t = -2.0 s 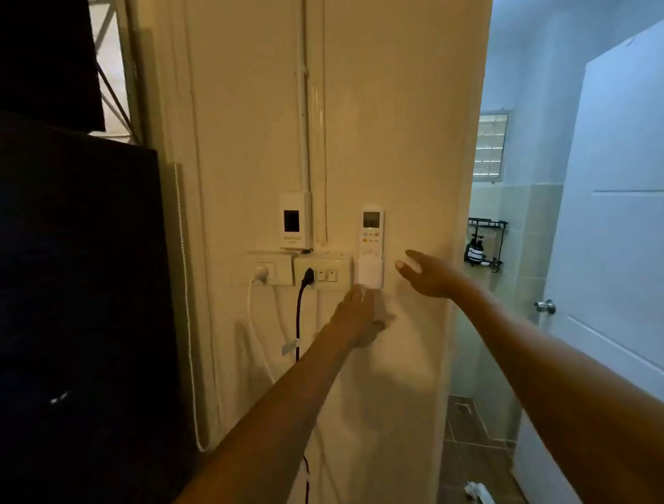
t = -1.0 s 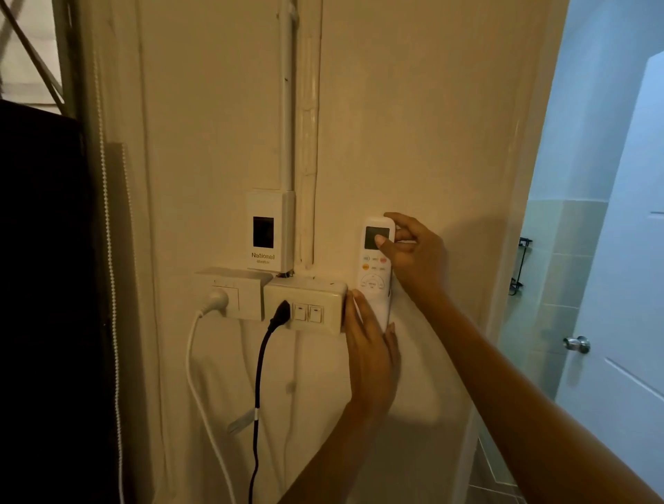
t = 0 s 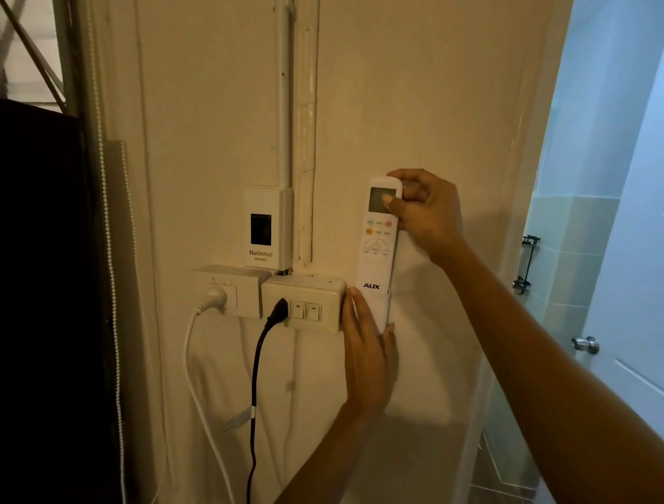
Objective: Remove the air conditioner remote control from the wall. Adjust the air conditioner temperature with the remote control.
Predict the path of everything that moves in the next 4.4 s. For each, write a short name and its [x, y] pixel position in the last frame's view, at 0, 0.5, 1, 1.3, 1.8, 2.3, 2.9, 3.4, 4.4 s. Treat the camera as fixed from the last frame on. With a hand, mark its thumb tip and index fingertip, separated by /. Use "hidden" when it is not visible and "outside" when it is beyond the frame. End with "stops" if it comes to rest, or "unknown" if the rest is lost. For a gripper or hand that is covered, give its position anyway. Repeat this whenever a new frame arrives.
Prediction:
white AUX remote control: [378, 238] [397, 240] [374, 291] [352, 309] [303, 380] [185, 493] hidden hidden hidden
left hand: [391, 322]/[355, 289] [384, 320]/[353, 285] [340, 287]/[363, 279] [312, 300]/[341, 299] [270, 414]/[287, 376] outside unknown
right hand: [382, 196]/[384, 177] [407, 195]/[407, 177] [377, 241]/[377, 224] [356, 250]/[357, 232] [309, 292]/[313, 263] outside/[208, 470] unknown

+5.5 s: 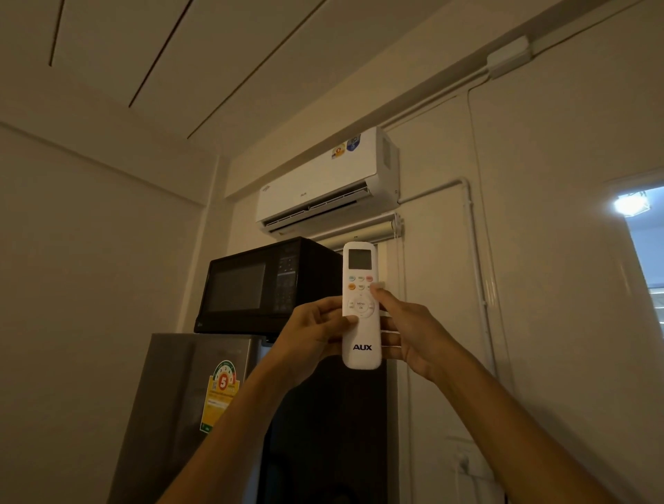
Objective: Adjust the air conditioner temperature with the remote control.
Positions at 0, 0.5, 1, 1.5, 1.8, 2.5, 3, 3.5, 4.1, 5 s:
white AUX remote control: [361, 304] [364, 309] [367, 313] [365, 315] [366, 314] [367, 318] stops
left hand: [351, 317]/[360, 299] [355, 323]/[363, 304] [356, 326]/[366, 307] [356, 328]/[364, 308] [356, 327]/[364, 308] [360, 330]/[366, 311] stops
right hand: [370, 288]/[364, 299] [369, 294]/[365, 304] [371, 297]/[369, 306] [371, 296]/[368, 309] [370, 296]/[367, 307] [372, 299]/[369, 310] stops

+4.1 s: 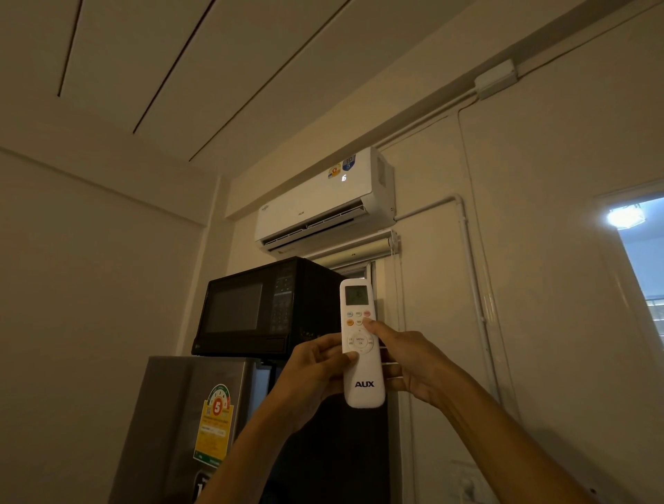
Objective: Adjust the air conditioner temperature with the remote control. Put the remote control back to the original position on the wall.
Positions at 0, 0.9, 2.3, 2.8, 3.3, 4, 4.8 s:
white AUX remote control: [361, 342] [359, 344] [358, 363] [373, 436] outside outside outside
left hand: [351, 356]/[359, 335] [350, 356]/[357, 337] [350, 377]/[356, 356] [363, 457]/[370, 429] outside outside outside
right hand: [365, 322]/[362, 335] [363, 324]/[360, 335] [363, 343]/[360, 353] [379, 420]/[371, 426] outside outside [604, 503]/[592, 483]

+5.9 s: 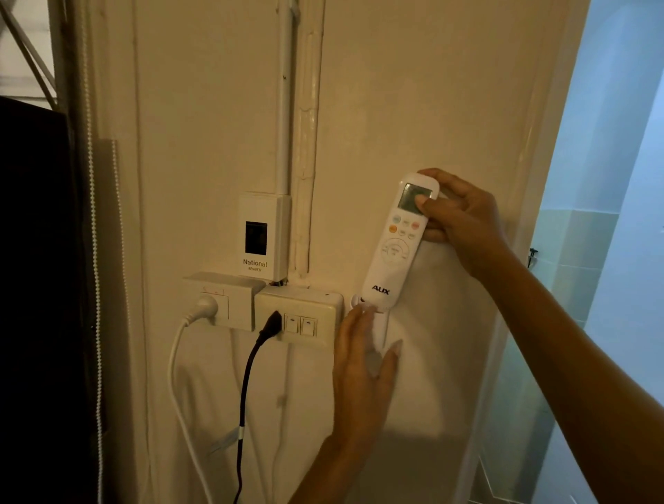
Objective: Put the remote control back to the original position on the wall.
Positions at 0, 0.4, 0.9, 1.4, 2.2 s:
white AUX remote control: [398, 243] [391, 244] [376, 268] [370, 285] [371, 287]
left hand: [399, 342]/[379, 304] [388, 342]/[351, 309] stops
right hand: [418, 199]/[415, 176] [407, 203]/[408, 179] [385, 225]/[381, 203] [379, 248]/[378, 220] [476, 174]/[458, 169]

